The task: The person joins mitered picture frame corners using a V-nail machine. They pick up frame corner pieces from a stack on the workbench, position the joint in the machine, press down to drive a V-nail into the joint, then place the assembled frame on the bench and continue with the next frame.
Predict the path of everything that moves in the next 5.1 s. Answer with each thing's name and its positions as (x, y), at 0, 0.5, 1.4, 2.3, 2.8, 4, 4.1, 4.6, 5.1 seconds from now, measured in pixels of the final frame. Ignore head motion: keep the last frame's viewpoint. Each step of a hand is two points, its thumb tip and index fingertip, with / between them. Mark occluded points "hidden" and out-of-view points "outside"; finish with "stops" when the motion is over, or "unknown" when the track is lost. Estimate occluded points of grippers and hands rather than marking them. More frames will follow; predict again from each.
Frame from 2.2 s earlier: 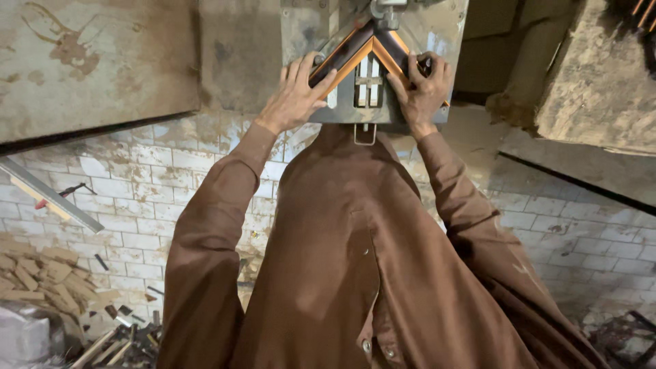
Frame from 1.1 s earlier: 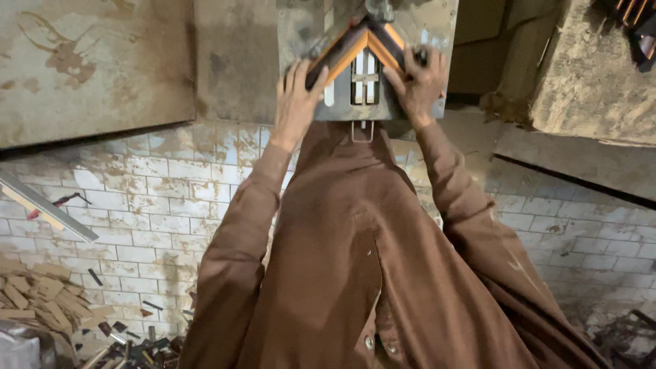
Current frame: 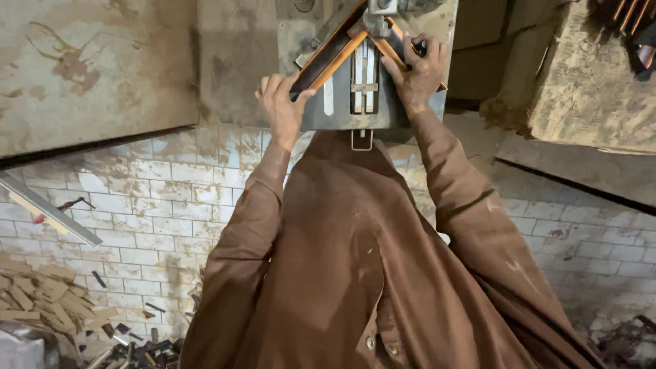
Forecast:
black and orange L-shaped frame corner: (365, 27) (366, 24) (366, 21) outside outside stops
black and orange moulding piece: hidden hidden hidden outside outside outside outside outside (356, 74)
black and orange moulding piece: hidden hidden hidden outside outside outside outside outside (427, 76)
left hand: (316, 93)/(299, 75) (317, 90)/(298, 72) (316, 102)/(300, 88) (408, 82)/(404, 59) (466, 37)/(503, 9) outside outside outside (341, 89)/(339, 66)
right hand: (384, 58)/(406, 35) (383, 59)/(405, 37) (388, 72)/(416, 46) outside outside outside outside (635, 59)/outside (457, 106)/(463, 87)

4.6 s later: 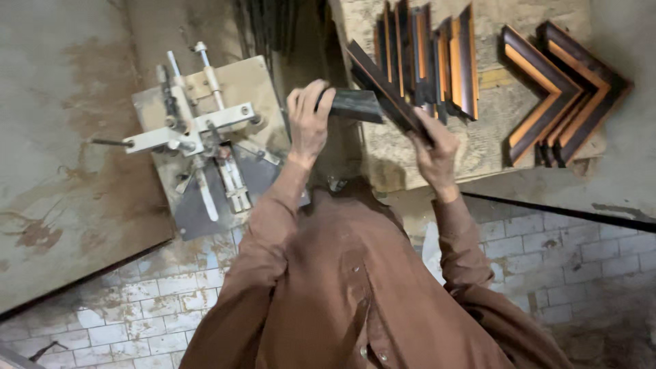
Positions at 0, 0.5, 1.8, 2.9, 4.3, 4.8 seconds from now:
black and orange moulding piece: (340, 105) (239, 191) (211, 164) (216, 181) stops
black and orange moulding piece: (387, 92) (304, 172) (272, 145) (272, 163) (272, 165) (267, 167)
left hand: (324, 107)/(331, 92) (232, 204)/(227, 189) (220, 188)/(210, 166) (229, 190)/(205, 170) (212, 221)/(210, 203) (211, 223)/(209, 207)
right hand: (416, 132)/(423, 108) (327, 190)/(327, 175) (263, 159)/(270, 136) (258, 176)/(270, 157) (259, 177)/(271, 158) (256, 180)/(266, 162)

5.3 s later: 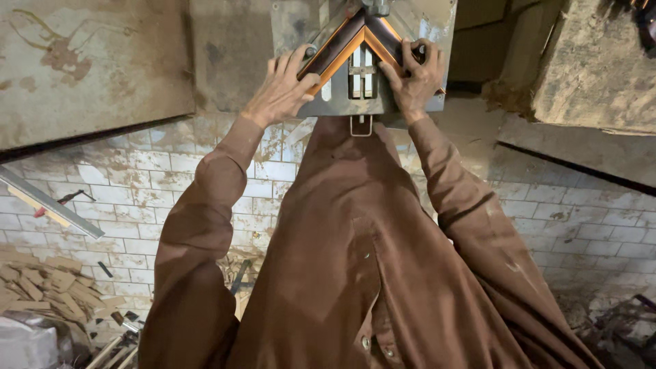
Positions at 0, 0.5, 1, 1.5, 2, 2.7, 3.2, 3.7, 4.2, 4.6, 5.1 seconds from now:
black and orange moulding piece: (331, 53) (334, 53) (327, 35) (321, 40) (320, 41) (321, 43) (322, 39) (347, 77) outside outside outside
black and orange moulding piece: (392, 49) (395, 46) (398, 24) (396, 24) (396, 27) (395, 27) (397, 26) (408, 69) outside outside outside
left hand: (312, 101)/(315, 80) (315, 99)/(320, 76) (314, 69)/(311, 40) (305, 68)/(289, 53) (306, 72)/(289, 56) (304, 74)/(290, 59) (304, 72)/(289, 58) (318, 116)/(307, 105) (376, 102)/(373, 89) (408, 75)/(409, 61) outside
right hand: (379, 61)/(405, 40) (382, 61)/(407, 36) (385, 38)/(410, 10) (381, 32)/(408, 7) (378, 39)/(406, 13) (378, 37)/(406, 12) (376, 35)/(405, 6) (398, 84)/(419, 55) outside outside (610, 17)/outside

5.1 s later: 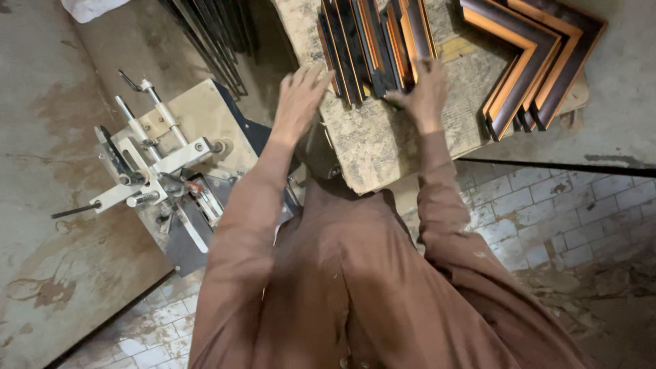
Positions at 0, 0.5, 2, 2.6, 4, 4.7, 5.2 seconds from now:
black and orange moulding piece: (331, 59) (336, 54) (245, 183) (186, 229) (191, 224) (193, 215) (195, 211)
black and orange moulding piece: (417, 37) (418, 39) (322, 143) (248, 199) (244, 187) (246, 181) (243, 180)
left hand: (315, 94)/(331, 70) (342, 63)/(354, 55) (256, 193)/(239, 166) (200, 254)/(184, 240) (208, 217)/(180, 209) (213, 214)/(183, 206) (215, 216)/(187, 206)
right hand: (388, 95)/(416, 60) (400, 88)/(441, 52) (361, 183)/(351, 156) (275, 225)/(270, 207) (242, 196)/(231, 180) (247, 195)/(243, 177) (245, 197)/(242, 178)

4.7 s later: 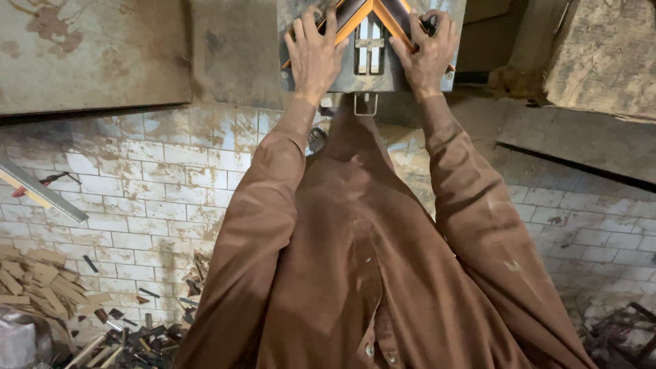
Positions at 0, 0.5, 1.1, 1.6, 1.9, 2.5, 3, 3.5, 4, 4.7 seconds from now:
black and orange moulding piece: (338, 23) (341, 24) (342, 23) (341, 27) (343, 22) (337, 2) (330, 14) (328, 14) (327, 18) (336, 28)
black and orange moulding piece: (402, 25) (401, 21) (401, 21) (400, 25) (402, 19) outside (401, 3) (403, 3) (404, 7) (404, 26)
left hand: (345, 41)/(330, 3) (346, 44)/(330, 7) (346, 44)/(330, 8) (345, 47)/(330, 10) (346, 44)/(331, 7) (337, 22)/outside (317, 37)/(301, 19) (318, 39)/(302, 21) (317, 36)/(300, 22) (320, 64)/(302, 53)
right hand: (393, 42)/(413, 14) (390, 43)/(411, 15) (389, 45)/(410, 18) (389, 45)/(409, 18) (391, 45)/(411, 18) (387, 8)/outside (387, 15)/outside (388, 16)/outside (385, 18)/outside (390, 42)/(423, 10)

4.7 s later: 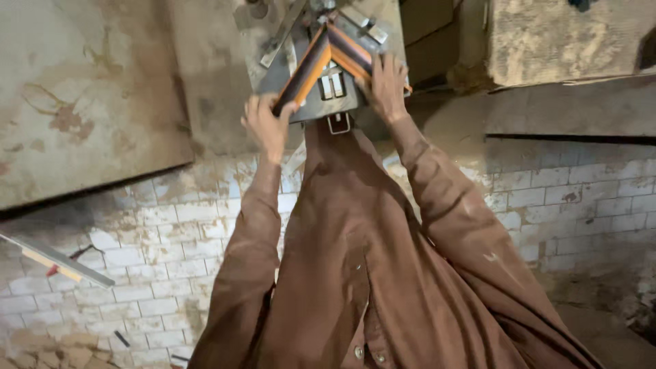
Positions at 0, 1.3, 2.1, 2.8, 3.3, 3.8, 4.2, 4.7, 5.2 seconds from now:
black and orange moulding piece: (304, 73) outside outside outside outside outside hidden hidden hidden
black and orange moulding piece: (359, 58) outside outside outside outside outside hidden hidden hidden
black and orange moulding piece: hidden outside outside outside outside (398, 25) (288, 72) (283, 47) (284, 38)
black and orange moulding piece: hidden outside outside outside outside (451, 29) (362, 65) (355, 45) (348, 27)
left hand: (295, 104)/(278, 99) (387, 52)/(386, 34) outside outside outside (393, 43)/(387, 20) (290, 101)/(274, 71) (282, 79)/(274, 53) (294, 54)/(284, 17)
right hand: (350, 73)/(371, 42) outside outside outside/(584, 11) (549, 22)/(535, 31) (487, 68)/(495, 32) (385, 98)/(393, 64) (368, 84)/(374, 57) (338, 42)/(351, 8)

